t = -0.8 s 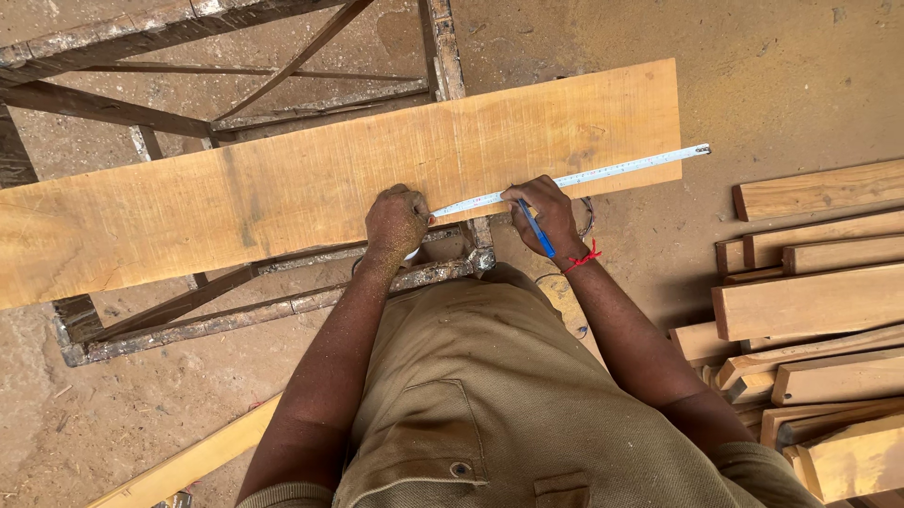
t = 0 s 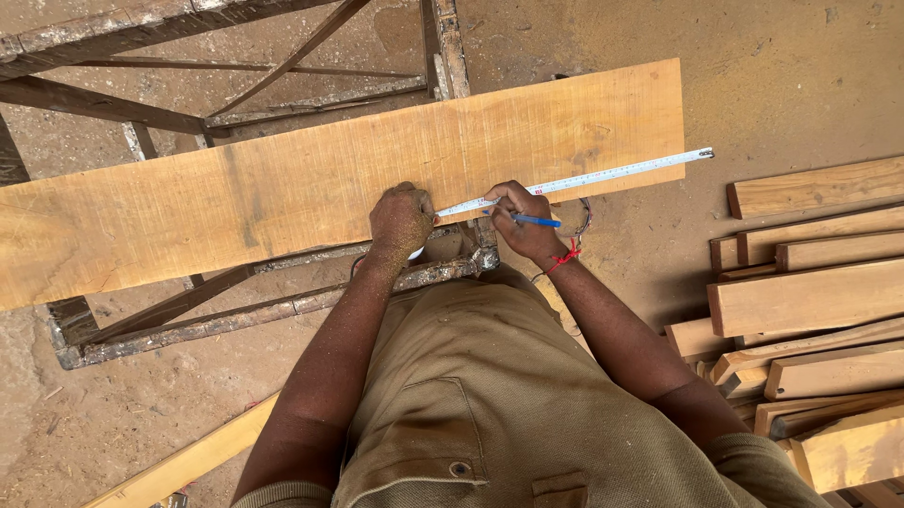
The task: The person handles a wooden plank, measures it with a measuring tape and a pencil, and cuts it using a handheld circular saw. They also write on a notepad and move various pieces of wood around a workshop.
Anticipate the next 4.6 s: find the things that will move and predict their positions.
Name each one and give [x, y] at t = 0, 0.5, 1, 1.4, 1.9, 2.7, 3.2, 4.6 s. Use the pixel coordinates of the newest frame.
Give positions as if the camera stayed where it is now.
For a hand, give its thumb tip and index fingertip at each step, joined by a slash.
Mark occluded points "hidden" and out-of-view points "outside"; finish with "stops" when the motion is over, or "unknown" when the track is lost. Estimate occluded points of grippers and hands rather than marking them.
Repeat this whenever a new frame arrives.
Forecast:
blue pencil: [527, 219] [522, 223] [540, 219] [535, 221] [549, 218] [503, 234] [520, 230] [548, 223]
right hand: [493, 207]/[489, 201] [491, 215]/[495, 212] [507, 212]/[510, 208] [508, 214]/[511, 209] [520, 211]/[522, 208] [483, 228]/[478, 217] [495, 226]/[490, 214] [522, 216]/[523, 206]

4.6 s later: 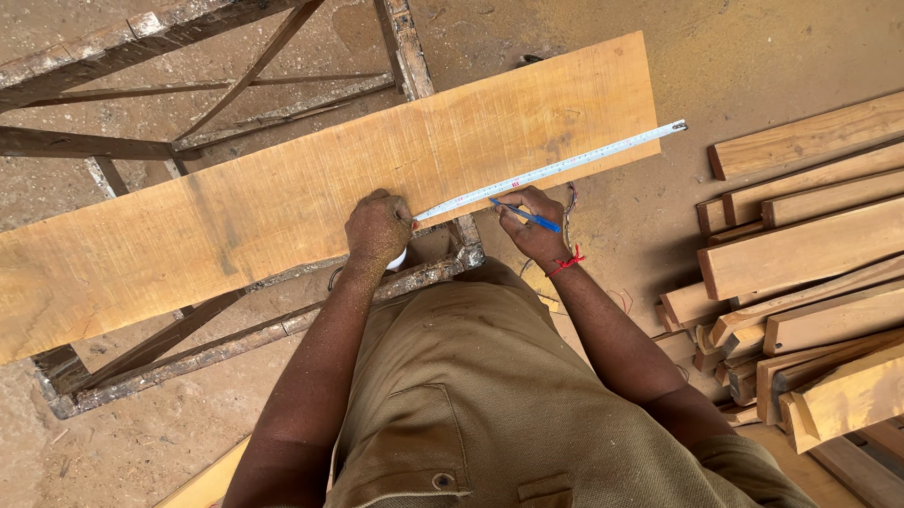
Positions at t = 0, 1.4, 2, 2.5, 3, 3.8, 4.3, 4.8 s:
blue pencil: [527, 214] [539, 205] stops

